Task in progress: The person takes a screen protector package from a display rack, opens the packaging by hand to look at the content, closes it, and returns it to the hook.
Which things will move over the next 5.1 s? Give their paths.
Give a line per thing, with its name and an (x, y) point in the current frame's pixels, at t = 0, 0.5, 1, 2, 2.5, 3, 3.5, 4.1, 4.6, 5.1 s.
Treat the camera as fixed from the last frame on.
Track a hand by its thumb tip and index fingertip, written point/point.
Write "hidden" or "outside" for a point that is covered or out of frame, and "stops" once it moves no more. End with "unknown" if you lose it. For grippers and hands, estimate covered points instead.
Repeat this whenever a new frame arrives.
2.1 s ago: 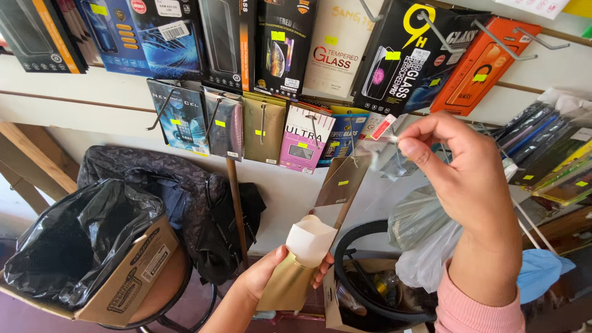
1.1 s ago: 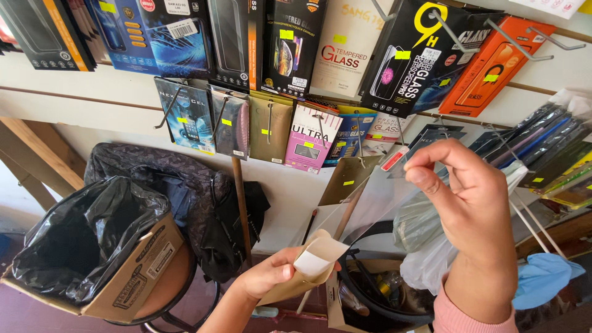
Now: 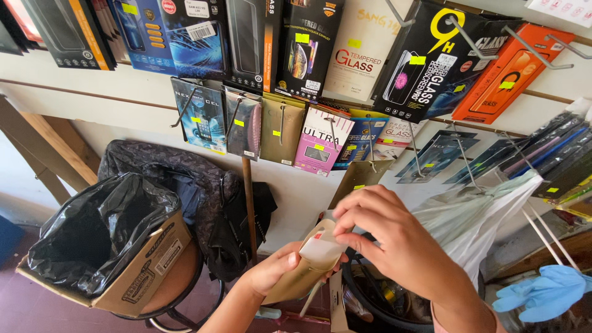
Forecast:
gold screen protector package: (299, 276) (299, 269) (305, 269) (311, 274) (312, 274) (313, 272) (313, 269) (312, 266) (341, 233) (362, 213)
left hand: (297, 258)/(340, 258) (293, 244)/(328, 257) (295, 227)/(343, 245) (297, 226)/(341, 244) (300, 229)/(341, 245) (296, 234)/(340, 249) (302, 241)/(341, 253) (304, 231)/(344, 247) (366, 247)/(334, 202) (346, 204)/(355, 177)
right hand: (336, 236)/(344, 236) (318, 259)/(323, 261) (336, 224)/(328, 222) (328, 242)/(332, 232) (329, 245)/(335, 235) (333, 248)/(342, 239) (337, 248)/(345, 237) (334, 237)/(336, 230) (360, 233)/(363, 217) (381, 179)/(389, 175)

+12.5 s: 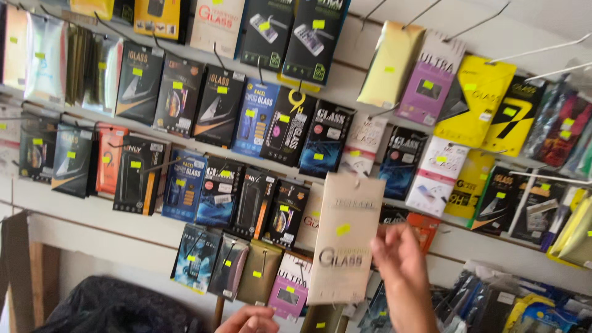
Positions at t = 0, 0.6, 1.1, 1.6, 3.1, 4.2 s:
cream Tecnocel glass package: (345, 239) outside outside outside outside outside
right hand: (373, 242)/(385, 246) outside outside/(344, 332) outside outside outside

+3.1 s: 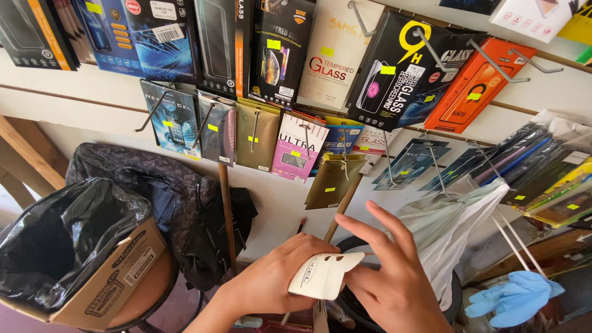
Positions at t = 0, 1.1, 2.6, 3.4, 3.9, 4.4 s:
cream Tecnocel glass package: (322, 276) (311, 255) (288, 263) (293, 256) (298, 259) (298, 261)
clear screen protector with white tab: hidden hidden (335, 168) (352, 211) (337, 224) (324, 246)
left hand: (316, 293)/(337, 255) (316, 283)/(323, 247) (277, 291)/(319, 265) (295, 304)/(314, 265) (299, 308)/(314, 272) (298, 311)/(314, 272)
right hand: (347, 261)/(361, 280) (315, 261)/(321, 262) (366, 130)/(363, 130) (383, 193)/(381, 190) (362, 208)/(361, 208) (361, 226)/(361, 226)

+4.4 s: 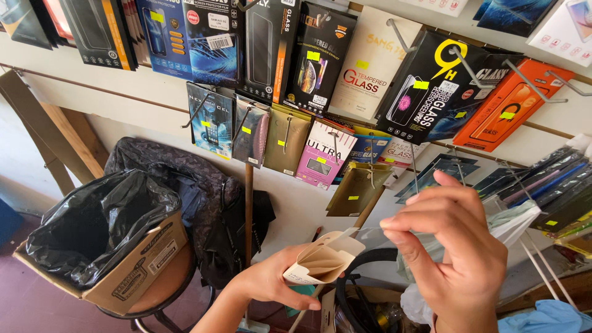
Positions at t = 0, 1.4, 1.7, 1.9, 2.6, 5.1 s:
cream Tecnocel glass package: (322, 261) (322, 289) (323, 289) (319, 284) (312, 255) (347, 204)
clear screen protector with white tab: (356, 242) (352, 317) (344, 310) hidden hidden hidden
left hand: (320, 309)/(337, 273) (320, 322)/(343, 273) (320, 321)/(344, 273) (315, 319)/(337, 273) (313, 278)/(336, 263) (344, 212)/(298, 175)
right hand: (393, 226)/(392, 227) (411, 317)/(406, 315) (404, 323)/(380, 309) (374, 295)/(356, 291) (347, 254)/(350, 227) (345, 224)/(352, 218)

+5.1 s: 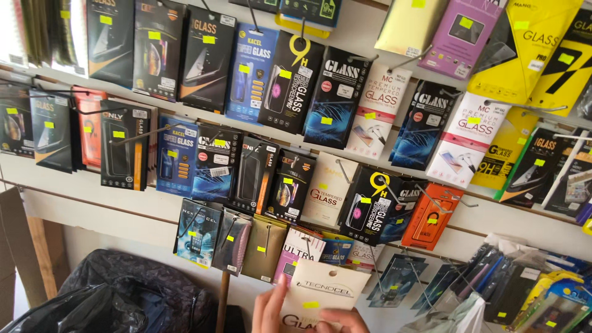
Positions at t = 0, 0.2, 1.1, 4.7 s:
cream Tecnocel glass package: (319, 303) (377, 272) (456, 102) hidden
left hand: (316, 309)/(275, 276) (275, 309)/(275, 284) (269, 323)/(274, 318) unknown
right hand: (320, 329)/(326, 321) (369, 298)/(380, 279) (450, 142)/(475, 108) outside

